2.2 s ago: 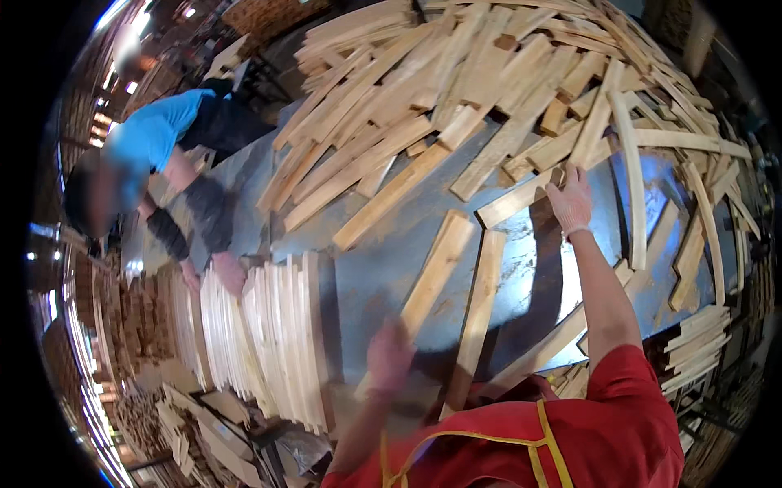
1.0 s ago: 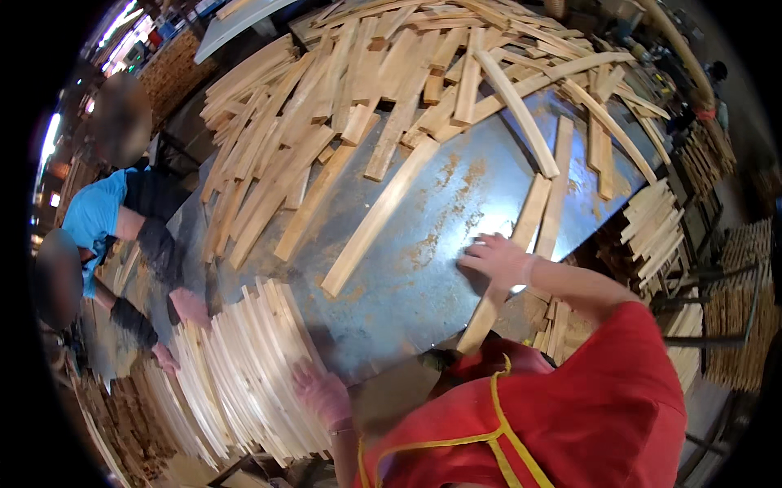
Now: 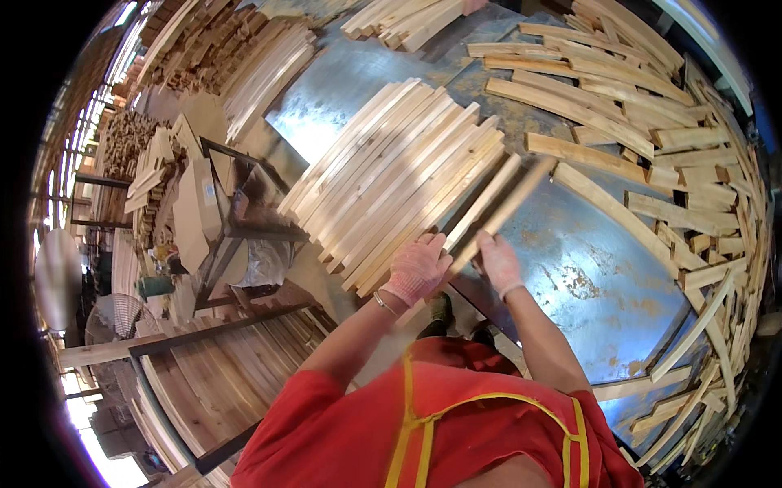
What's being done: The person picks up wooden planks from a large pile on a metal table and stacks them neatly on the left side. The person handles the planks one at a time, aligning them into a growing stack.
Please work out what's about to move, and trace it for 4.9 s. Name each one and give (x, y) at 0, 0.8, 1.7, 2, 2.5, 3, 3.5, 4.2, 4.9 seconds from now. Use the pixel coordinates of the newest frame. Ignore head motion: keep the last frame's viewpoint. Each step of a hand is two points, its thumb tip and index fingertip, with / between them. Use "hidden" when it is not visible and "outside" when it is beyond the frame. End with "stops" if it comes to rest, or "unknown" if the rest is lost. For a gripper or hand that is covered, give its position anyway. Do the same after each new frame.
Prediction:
long pale wooden plank: (617, 213) (617, 213) (441, 177) (393, 141) (403, 148) hidden hidden hidden hidden
pale wooden plank: (470, 217) (410, 174) hidden hidden hidden hidden hidden hidden hidden
curved wooden plank: (495, 222) (424, 167) (395, 143) hidden hidden hidden hidden hidden hidden
tan wooden plank: hidden hidden hidden hidden (395, 125) (305, 107) stops
pale wooden plank: hidden hidden hidden hidden (514, 48) (514, 48) (539, 57) (444, 113) (395, 115)
orange-brown wooden plank: hidden (546, 69) (546, 69) (546, 69) (546, 69) (546, 69) (546, 69) (538, 102) (523, 119)
long pale wooden plank: (572, 112) (572, 112) (572, 112) (572, 112) (572, 112) (572, 112) (570, 116) (569, 163) (569, 163)
left hand: (449, 258)/(440, 241) (401, 235)/(392, 210) (361, 186)/(367, 166) (372, 182)/(371, 161) (365, 143)/(360, 141) (387, 86)/(384, 66) (512, 73)/(498, 50) (382, 186)/(386, 179) (388, 190)/(401, 154)
right hand: (486, 231)/(483, 245) (415, 225)/(424, 217) (447, 164)/(448, 176) (396, 137)/(407, 143) (430, 98)/(441, 105) (403, 124)/(413, 116) (562, 117)/(559, 124) (501, 160)/(537, 150) (455, 198)/(457, 180)

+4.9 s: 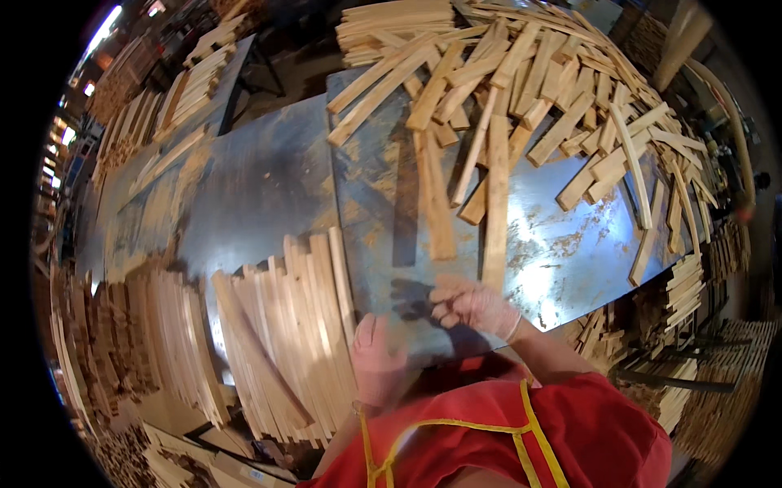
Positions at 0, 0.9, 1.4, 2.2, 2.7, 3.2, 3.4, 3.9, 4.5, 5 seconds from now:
orange-brown wooden plank: (434, 195) (379, 253) (334, 306) hidden hidden hidden hidden hidden hidden hidden
long pale wooden plank: (496, 201) (444, 249) (339, 283) hidden hidden hidden hidden hidden hidden hidden
narrow pale wooden plank: (474, 146) (474, 146) (474, 146) (474, 146) (464, 184) (413, 283) (378, 312) (360, 329) hidden hidden
pale wooden plank: hidden hidden hidden (544, 206) (544, 206) (470, 276) (456, 290) (448, 257) (362, 349) hidden
curved wooden plank: hidden (580, 233) (580, 233) (553, 259) (569, 256) (550, 243) (555, 244) (559, 245) (540, 272) (548, 268)
pale wooden plank: hidden hidden hidden hidden (558, 189) (558, 189) (558, 189) (558, 189) (511, 220) (386, 298)
left hand: (401, 347)/(381, 316) (398, 339)/(394, 308) (392, 376)/(387, 354) (459, 219)/(435, 192) (436, 270)/(428, 262) (417, 343)/(401, 337) (384, 366)/(370, 359) (479, 302)/(453, 289) (398, 343)/(381, 328) (388, 352)/(376, 340)
right hand: (456, 303)/(440, 289) (445, 270)/(438, 242) (382, 318)/(377, 322) (546, 299)/(552, 261) (533, 258)/(526, 239) (488, 267)/(486, 243) (474, 293)/(471, 267) (491, 264)/(481, 250) (527, 230)/(526, 214) (529, 316)/(514, 293)

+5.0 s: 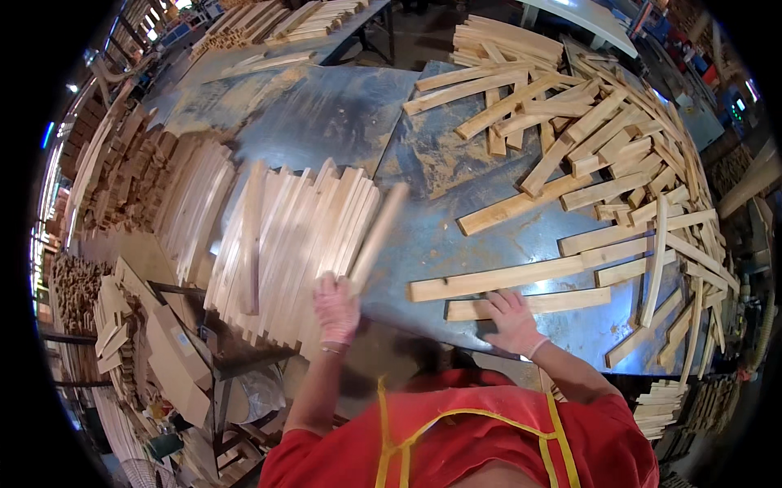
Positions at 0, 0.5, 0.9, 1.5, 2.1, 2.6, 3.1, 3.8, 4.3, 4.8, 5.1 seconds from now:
curved wooden plank: (528, 304) (511, 287) (479, 285) (438, 262) (349, 263) hidden hidden hidden hidden hidden hidden
pale wooden plank: (373, 246) (334, 275) hidden hidden hidden hidden hidden hidden hidden hidden hidden
pale wooden plank: (495, 279) (438, 272) (440, 284) (350, 271) hidden hidden hidden hidden hidden hidden hidden
golden wooden plank: (525, 204) (525, 204) (525, 204) (525, 204) (525, 204) (522, 224) (422, 281) (375, 256) hidden hidden hidden
pale wooden plank: hidden hidden hidden (620, 265) (593, 250) (588, 273) (564, 272) (489, 268) hidden hidden hidden
pale wooden plank: hidden hidden hidden hidden hidden hidden hidden (583, 250) (656, 270) (608, 285) (539, 266)
pale wooden plank: hidden hidden hidden hidden hidden hidden hidden hidden (560, 246) (542, 262) (517, 262)
left hand: (350, 297)/(346, 282) (445, 321)/(440, 289) (409, 321)/(403, 306) (361, 323)/(339, 291) (368, 279)/(364, 254) (480, 269)/(475, 249) (413, 322)/(405, 316) (370, 307)/(361, 283) (504, 251)/(505, 225) (521, 302)/(520, 298) (502, 302)/(493, 279)
right hand: (488, 334)/(484, 305) (494, 303)/(488, 282) (515, 309)/(503, 287) (446, 239)/(446, 240) (573, 246)/(580, 242) (600, 273)/(604, 263) (508, 190)/(512, 190) (463, 274)/(468, 260) (623, 283)/(638, 281) (571, 299)/(573, 285) (474, 347)/(473, 330)

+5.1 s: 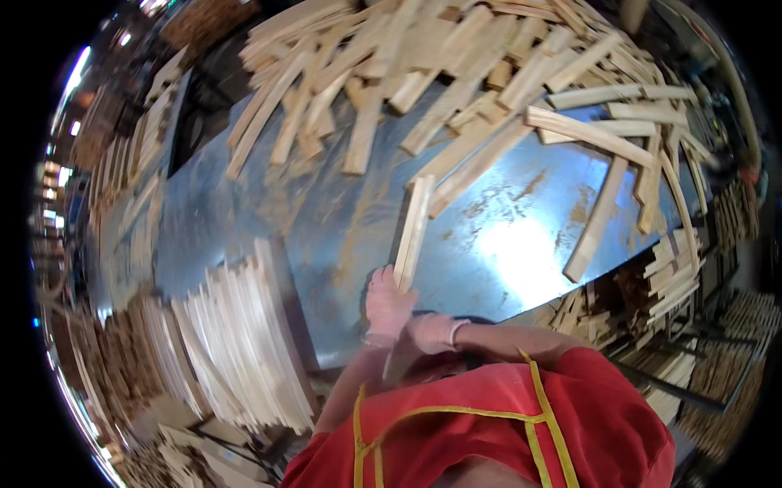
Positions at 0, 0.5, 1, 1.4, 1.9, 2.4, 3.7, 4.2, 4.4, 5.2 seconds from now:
pale wooden plank: (417, 238) (287, 310) hidden hidden hidden hidden hidden hidden hidden hidden
pale wooden plank: (406, 238) (277, 312) hidden hidden hidden hidden hidden hidden hidden hidden
tan wooden plank: (458, 150) (458, 150) (458, 150) (445, 184) (348, 266) (307, 335) hidden hidden hidden hidden
tan wooden plank: (480, 166) (484, 163) (471, 174) (472, 179) (365, 274) (365, 274) (365, 274) (365, 274) (365, 274) (294, 265)
pale wooden plank: (589, 134) (589, 134) (589, 134) (580, 160) (484, 205) (351, 285) (352, 285) (318, 314) (330, 332) hidden
left hand: (412, 288)/(392, 269) (313, 340)/(285, 324) (425, 254)/(410, 221) (449, 236)/(429, 194) (359, 323)/(351, 325) (364, 328)/(348, 315) (391, 326)/(375, 322) (340, 352)/(324, 341) (394, 336)/(370, 322) (355, 239)/(328, 243)
right hand: (406, 347)/(405, 326) (471, 200)/(460, 181) (520, 145)/(516, 134) (567, 173)/(561, 150) (456, 196)/(462, 183) (347, 269)/(350, 269) (371, 314)/(366, 310) (385, 246)/(380, 232) (443, 158)/(438, 125) (522, 246)/(494, 220)

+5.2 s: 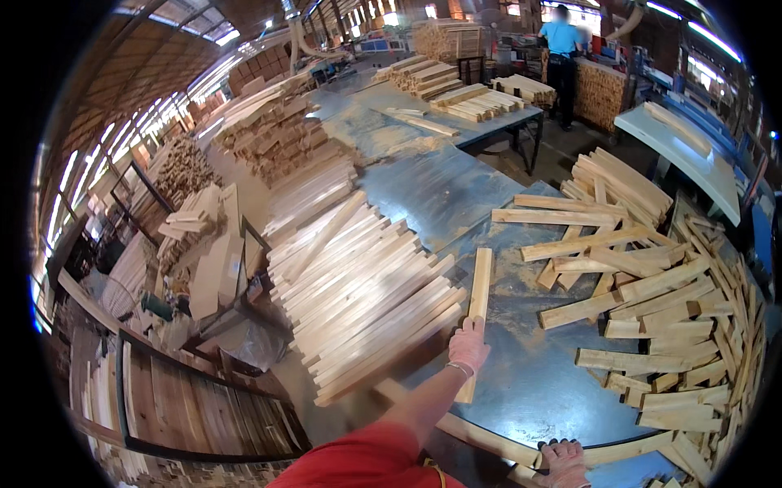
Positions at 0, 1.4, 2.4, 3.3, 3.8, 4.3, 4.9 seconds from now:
tan wooden plank: (475, 320) (519, 376) (372, 351) hidden hidden hidden hidden
long pale wooden plank: (458, 427) (458, 427) (458, 427) (379, 443) (410, 368) (403, 396) (299, 347)
curved wooden plank: (611, 453) (613, 454) (600, 453) (516, 442) (503, 427) (469, 389) (445, 384)
left hand: (491, 347)/(478, 325) (529, 421)/(531, 399) (413, 354)/(423, 333) (436, 439)/(458, 415) (453, 367)/(459, 358) (443, 401)/(452, 380) (388, 386)/(402, 366)
right hand: (534, 476)/(548, 445) (494, 376)/(520, 344) (553, 458)/(556, 439) (617, 397)/(620, 389) (591, 387)/(584, 392) (527, 344)/(519, 345) (453, 372)/(462, 372)

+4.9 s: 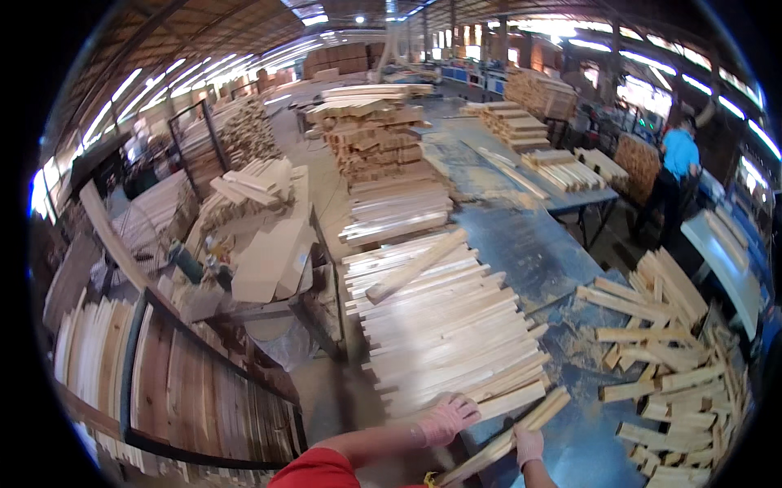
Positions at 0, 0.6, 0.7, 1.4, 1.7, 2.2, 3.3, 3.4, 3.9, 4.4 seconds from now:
curved wooden plank: (511, 437) (515, 406) (512, 409) hidden hidden hidden hidden hidden hidden hidden
pale wooden plank: hidden hidden hidden (572, 456) (478, 406) hidden hidden hidden hidden hidden
golden wooden plank: hidden hidden hidden (580, 459) (545, 463) (511, 405) (497, 415) (497, 415) (497, 415) hidden
tan wooden plank: hidden hidden hidden hidden hidden hidden outside outside (550, 448) (504, 423)
long tan wooden plank: hidden hidden hidden hidden hidden hidden outside outside (522, 487) (542, 465)
left hand: (457, 431)/(477, 415) (459, 432)/(466, 410) (456, 431)/(465, 408) outside/(536, 477) (444, 441)/(458, 437) (448, 429)/(458, 411) outside outside outside/(494, 471) (456, 475)/(466, 453)
right hand: (515, 426)/(518, 427) (604, 475)/(629, 455) outside/(627, 474) (551, 474)/(574, 462) (540, 461)/(559, 453) (502, 428)/(510, 419) outside outside (534, 479)/(535, 474) (506, 434)/(510, 423)

